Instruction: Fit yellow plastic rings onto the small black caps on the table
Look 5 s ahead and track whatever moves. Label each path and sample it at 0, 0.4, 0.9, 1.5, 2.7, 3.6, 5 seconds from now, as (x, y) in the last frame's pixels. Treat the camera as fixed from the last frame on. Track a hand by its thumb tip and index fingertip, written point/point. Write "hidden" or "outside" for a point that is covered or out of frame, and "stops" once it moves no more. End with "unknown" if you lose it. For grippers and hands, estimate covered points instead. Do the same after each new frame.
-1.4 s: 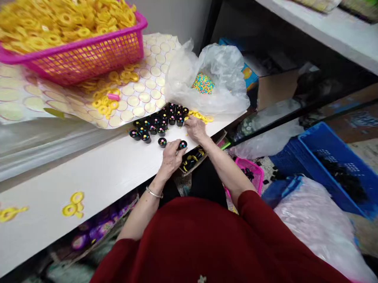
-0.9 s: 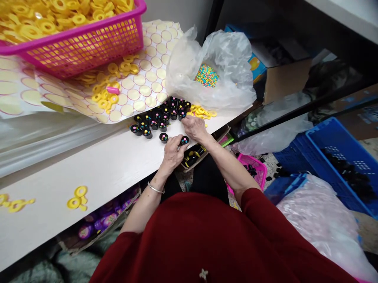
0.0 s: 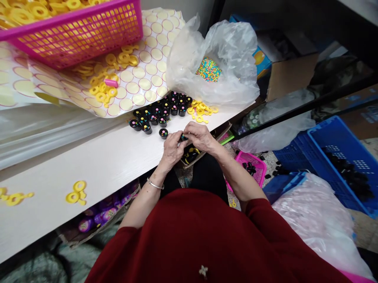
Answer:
right hand: (185, 134)/(183, 137) (186, 135)/(182, 136) (186, 135)/(184, 137) (172, 119)/(170, 121) (173, 123)/(166, 124) (186, 135)/(185, 139) (198, 123)/(195, 121)

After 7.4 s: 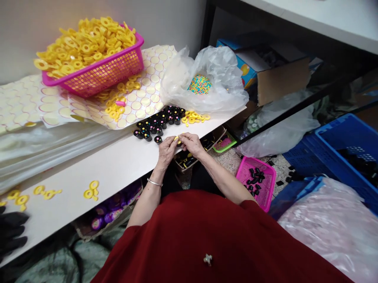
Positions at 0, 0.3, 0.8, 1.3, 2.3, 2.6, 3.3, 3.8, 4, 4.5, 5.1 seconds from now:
small black cap: (177, 142) (179, 144) (179, 144) (177, 145) (186, 154) (191, 161) (202, 167) (212, 171) (212, 172) (212, 173) (209, 174)
yellow plastic ring: (177, 139) (179, 141) (179, 142) (178, 142) (188, 152) (192, 159) (202, 165) (213, 170) (218, 176) (213, 172) (210, 173)
left hand: (178, 139)/(179, 139) (177, 136)/(179, 140) (178, 135)/(178, 140) (177, 135)/(176, 142) (192, 156)/(187, 151) (197, 166)/(193, 155) (205, 169)/(204, 158) (218, 181)/(217, 165) (221, 189)/(224, 175) (217, 182)/(216, 169) (214, 183)/(212, 168)
right hand: (178, 136)/(176, 138) (177, 135)/(177, 140) (178, 134)/(179, 141) (176, 134)/(179, 140) (184, 160)/(186, 149) (187, 167)/(187, 156) (202, 158)/(200, 162) (225, 180)/(212, 166) (218, 179)/(211, 166) (223, 171)/(210, 167) (212, 173)/(208, 168)

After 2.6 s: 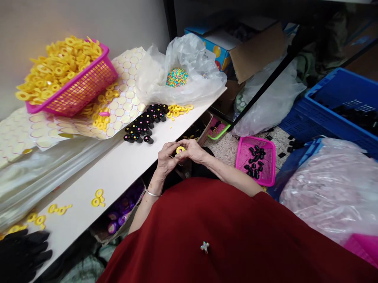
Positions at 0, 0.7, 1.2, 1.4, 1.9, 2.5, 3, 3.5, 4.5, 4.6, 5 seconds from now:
small black cap: (179, 152) (189, 154) (198, 155) (199, 156) (200, 157) (198, 159) (196, 160) (193, 161) stops
yellow plastic ring: (180, 149) (189, 152) (199, 154) (205, 159) (201, 156) (199, 158) (197, 156) (197, 160) (191, 159) stops
left hand: (186, 155)/(181, 146) (193, 155)/(191, 146) (204, 163)/(202, 149) (210, 170)/(210, 156) (206, 164)/(203, 153) (205, 166)/(201, 154) (202, 163)/(199, 152) (201, 171)/(202, 158) (197, 167)/(193, 154) (197, 170)/(196, 155) (198, 168)/(191, 154)
right hand: (175, 157)/(175, 147) (187, 146)/(188, 150) (209, 160)/(199, 151) (204, 161)/(198, 151) (207, 152)/(198, 153) (199, 157)/(197, 154) (195, 154)/(196, 154) (198, 162)/(189, 160) (189, 170)/(188, 149) (191, 172)/(184, 154) (190, 164)/(190, 158)

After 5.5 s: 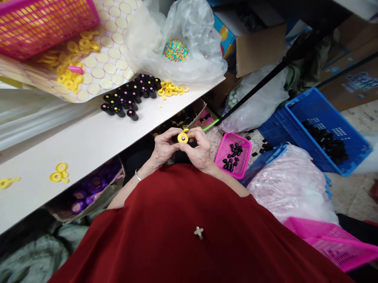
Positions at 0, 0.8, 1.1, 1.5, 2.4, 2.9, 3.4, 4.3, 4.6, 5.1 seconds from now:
small black cap: (183, 139) hidden hidden hidden hidden hidden (169, 133) hidden hidden hidden
yellow plastic ring: (183, 138) (189, 146) (191, 148) (186, 143) (172, 140) (169, 139) (170, 131) hidden hidden hidden
small black cap: (132, 115) (132, 115) (132, 115) (132, 115) (132, 115) (132, 115) (132, 115) (152, 114) (150, 111) (150, 111)
yellow plastic ring: hidden hidden hidden hidden hidden hidden hidden (166, 91) (154, 120) (154, 126)
left hand: (187, 147)/(184, 133) (192, 156)/(197, 139) (195, 155)/(201, 144) (188, 149)/(191, 141) (179, 143)/(177, 139) (176, 143)/(173, 138) (135, 120)/(125, 116) (154, 117)/(150, 110) (148, 116)/(150, 115) (152, 117)/(149, 118)
right hand: (178, 142)/(187, 141) (188, 150)/(178, 133) (189, 151)/(182, 134) (182, 148)/(178, 134) (168, 144)/(168, 136) (163, 140)/(163, 135) (171, 127)/(171, 127) (168, 93)/(168, 96) (156, 120)/(156, 119) (152, 128)/(151, 125)

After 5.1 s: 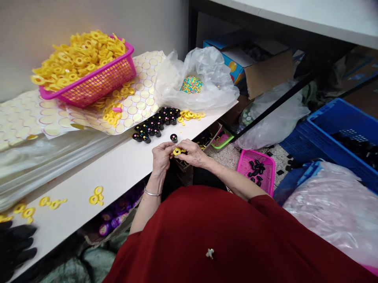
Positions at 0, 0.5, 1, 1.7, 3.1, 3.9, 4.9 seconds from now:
small black cap: (174, 138) (172, 139) (174, 140) (175, 139) (173, 143) (187, 157) hidden
yellow plastic ring: (177, 152) (172, 136) (174, 138) (175, 138) (175, 141) (188, 155) (195, 161)
left hand: (176, 145)/(173, 145) (168, 135)/(169, 136) (171, 134)/(172, 136) (171, 133)/(173, 136) (181, 144)/(176, 140) (194, 161)/(187, 147) (203, 168)/(204, 163)
right hand: (176, 153)/(174, 151) (173, 139)/(174, 137) (172, 133)/(172, 137) (171, 129)/(174, 135) (174, 136)/(175, 139) (196, 153)/(186, 152) (196, 170)/(191, 161)

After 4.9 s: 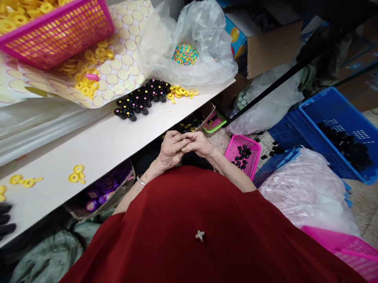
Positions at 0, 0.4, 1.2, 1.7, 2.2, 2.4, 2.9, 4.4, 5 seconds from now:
small black cap: (132, 116) (132, 116) (132, 116) (127, 117) (158, 121) (161, 121) stops
yellow plastic ring: hidden hidden hidden hidden (171, 96) (170, 97) (175, 106) (163, 117) (162, 118)
left hand: (190, 148)/(192, 143) (187, 148)/(186, 140) (142, 128)/(139, 120) (135, 114)/(132, 119) (162, 122)/(159, 125) (165, 125)/(160, 122) (152, 121)/(151, 119) unknown
right hand: (183, 150)/(178, 141) (181, 150)/(178, 142) (178, 137)/(179, 131) (170, 113)/(169, 113) (171, 99)/(173, 100) (174, 100)/(172, 99) (181, 110)/(176, 106) (159, 119)/(159, 117) (161, 112)/(160, 116)

